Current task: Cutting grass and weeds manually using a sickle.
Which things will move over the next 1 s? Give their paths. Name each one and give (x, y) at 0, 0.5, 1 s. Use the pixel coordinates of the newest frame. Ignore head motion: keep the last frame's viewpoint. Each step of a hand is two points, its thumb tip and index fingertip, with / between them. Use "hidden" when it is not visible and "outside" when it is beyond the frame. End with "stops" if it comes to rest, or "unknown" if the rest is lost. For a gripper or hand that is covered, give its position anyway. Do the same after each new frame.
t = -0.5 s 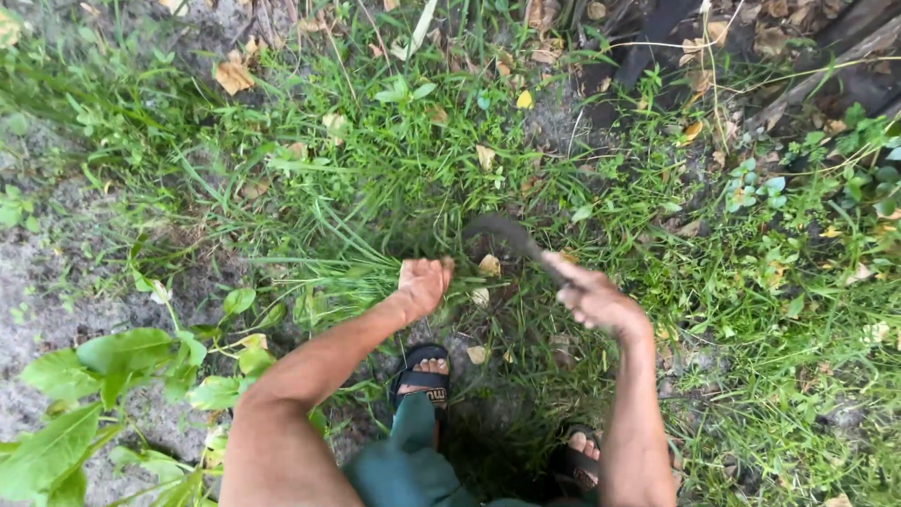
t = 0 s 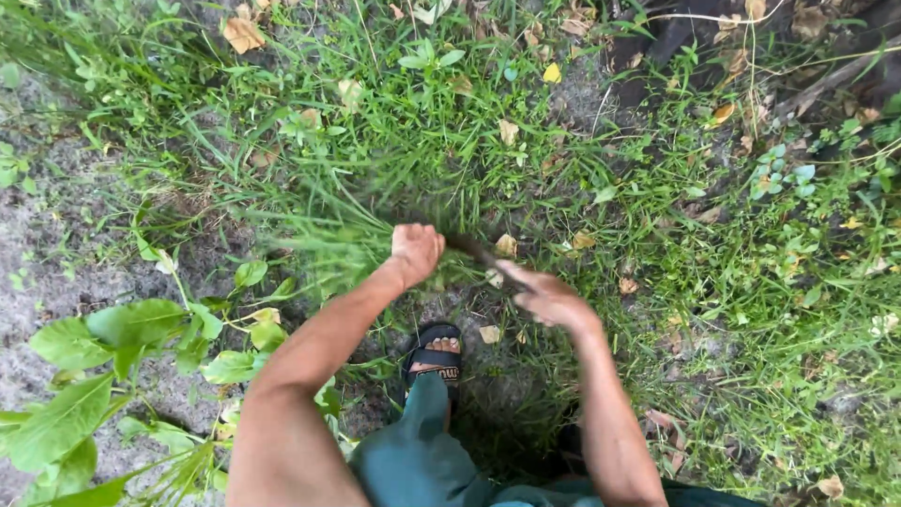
curved dark sickle: (479, 255) (554, 144) (530, 178)
bunch of cut green grass: (355, 242) (436, 147) (406, 142)
left hand: (435, 241)/(429, 246) (512, 149)/(536, 121) (469, 141)/(474, 131)
right hand: (518, 293)/(503, 258) (545, 193)/(561, 155) (551, 246)/(550, 196)

